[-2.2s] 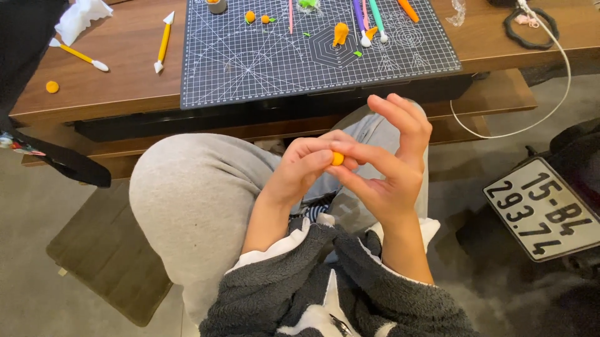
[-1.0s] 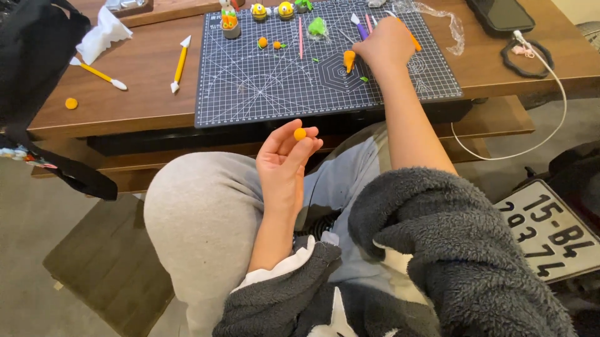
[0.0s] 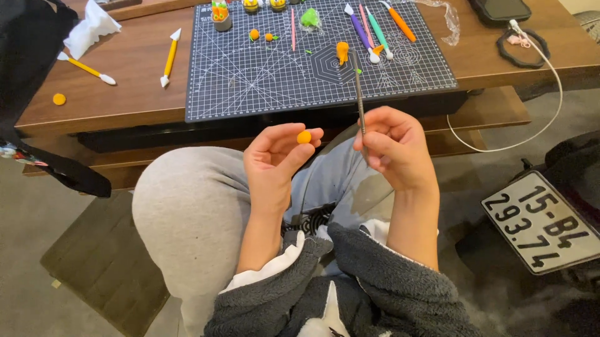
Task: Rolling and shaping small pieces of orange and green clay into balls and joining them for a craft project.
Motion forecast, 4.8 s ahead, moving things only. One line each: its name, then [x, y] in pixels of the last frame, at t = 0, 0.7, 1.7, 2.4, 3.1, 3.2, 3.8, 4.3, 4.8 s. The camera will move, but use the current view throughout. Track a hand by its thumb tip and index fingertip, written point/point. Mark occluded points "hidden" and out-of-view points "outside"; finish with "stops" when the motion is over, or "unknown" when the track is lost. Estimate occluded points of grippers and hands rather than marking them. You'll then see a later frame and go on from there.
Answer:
small orange clay ball: [304, 138] [319, 148] [325, 156] [326, 157] [328, 158] [328, 160] [326, 161] [314, 158] [323, 160]
thin metal sculpting tool: [360, 101] [438, 150] [423, 170] [423, 170] [421, 176] [424, 170] [425, 166] [431, 127] [454, 180]
left hand: [314, 148]/[303, 125] [326, 160]/[320, 139] [330, 168]/[327, 146] [333, 169]/[329, 150] [335, 170]/[330, 150] [335, 172]/[332, 152] [332, 172]/[328, 152] [316, 167]/[313, 150] [326, 169]/[327, 148]
right hand: [364, 137]/[360, 119] [461, 145]/[413, 136] [432, 169]/[394, 165] [422, 165]/[386, 166] [411, 166]/[381, 165] [418, 161]/[384, 165] [426, 156]/[389, 164] [423, 140]/[444, 105] [459, 168]/[393, 165]

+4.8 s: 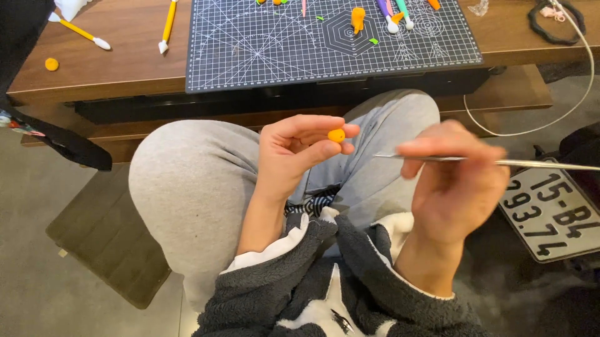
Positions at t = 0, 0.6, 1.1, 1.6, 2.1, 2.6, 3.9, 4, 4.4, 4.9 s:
small orange clay ball: [337, 136] [338, 137] [340, 138] [344, 140] [340, 137] [333, 136] [299, 40] stops
thin metal sculpting tool: [487, 162] [453, 163] [451, 165] [450, 173] [473, 180] [469, 173] [376, 10] stops
small green clay piece: [374, 41] [374, 41] [374, 41] [374, 41] [374, 41] [374, 41] [374, 41] [374, 41] [374, 41] [388, 29]
left hand: [338, 146]/[341, 123] [343, 149]/[344, 127] [345, 151]/[344, 128] [350, 153]/[348, 131] [342, 147]/[346, 126] [331, 138]/[342, 123] [299, 38]/[303, 25] [297, 37]/[301, 24] [298, 38]/[300, 23] [277, 25]/[282, 18]
right hand: [495, 149]/[414, 144] [415, 142]/[399, 138] [408, 144]/[395, 135] [405, 149]/[391, 135] [437, 151]/[417, 139] [438, 145]/[421, 134] outside outside [384, 43]/[385, 31] [394, 31]/[397, 33]

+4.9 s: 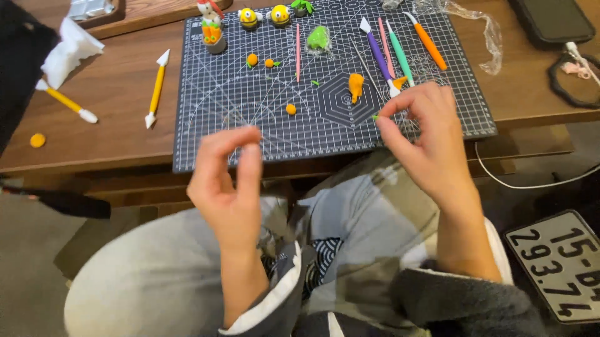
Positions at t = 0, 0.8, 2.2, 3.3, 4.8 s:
small green clay piece: [375, 117] [362, 315] [356, 289] [337, 304] [352, 296]
left hand: [251, 148]/[256, 139] [334, 328]/[345, 314] [343, 322]/[344, 296] [333, 305]/[337, 303] [343, 309]/[347, 300]
right hand: [381, 119]/[384, 122] [359, 323]/[382, 311] [364, 292]/[360, 292] [346, 297]/[353, 282] [359, 290]/[354, 302]

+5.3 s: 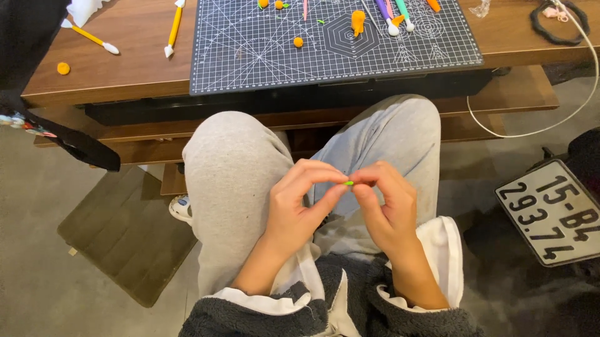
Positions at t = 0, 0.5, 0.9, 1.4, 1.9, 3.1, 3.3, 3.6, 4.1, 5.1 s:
left hand: [343, 184]/[345, 178] [340, 180]/[341, 178] [340, 182]/[340, 178] [341, 185]/[345, 182] [341, 188]/[345, 184] [342, 191]/[344, 189] stops
right hand: [355, 181]/[348, 184] [357, 181]/[352, 174] [345, 185]/[346, 179] [350, 181]/[352, 183] [349, 186]/[352, 184] [347, 190]/[349, 185] [350, 192]/[353, 189] [352, 192]/[353, 189] [351, 191]/[349, 192] [360, 192]/[350, 189]

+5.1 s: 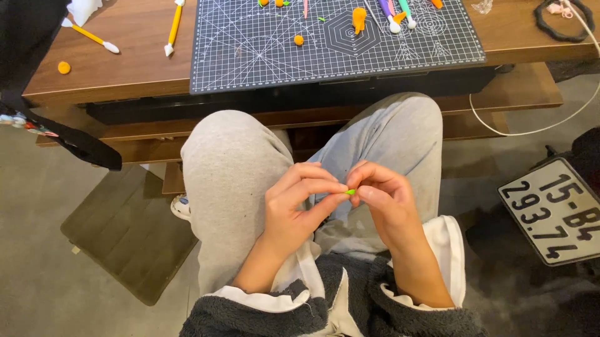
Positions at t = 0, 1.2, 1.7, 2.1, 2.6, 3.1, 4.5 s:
small green clay piece: [351, 192] [345, 187] [347, 191] [347, 193] [338, 190] [343, 189] [356, 185]
left hand: [345, 191]/[344, 187] [340, 186]/[339, 183] [343, 190]/[343, 185] [344, 190]/[344, 185] [333, 188]/[335, 186] [340, 189]/[339, 186] [327, 174]/[323, 132]
right hand: [362, 189]/[351, 186] [359, 193]/[346, 177] [352, 190]/[349, 187] [350, 192]/[349, 192] [361, 189]/[349, 184] [352, 190]/[343, 187] [361, 187]/[359, 187]

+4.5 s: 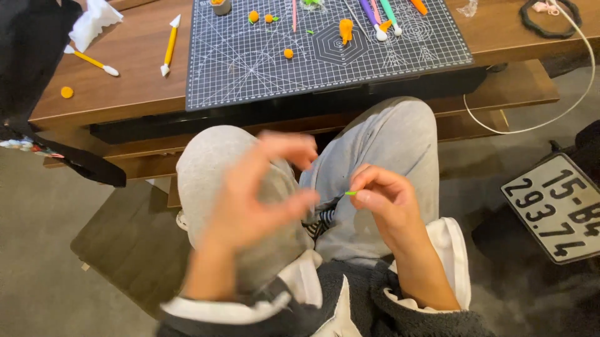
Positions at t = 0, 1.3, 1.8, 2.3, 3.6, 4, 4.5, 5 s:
small orange clay ball: [288, 53] [326, 177] [318, 179] [320, 179] [320, 180] [320, 181] [315, 178] [308, 177]
small green clay piece: [351, 193] [364, 192] [334, 188] [334, 186] [332, 185] [332, 185] [345, 174] [313, 56]
left hand: [317, 184]/[311, 144] [327, 189]/[322, 161] [320, 188]/[317, 168] [322, 190]/[319, 170] [324, 191]/[319, 171] [323, 192]/[318, 172] [317, 189]/[311, 170] [308, 187]/[305, 170]
right hand: [355, 195]/[354, 194] [363, 197]/[364, 193] [337, 191]/[339, 187] [338, 187]/[339, 185] [336, 187]/[337, 184] [337, 187]/[336, 184] [349, 166]/[348, 170] [313, 57]/[315, 55]

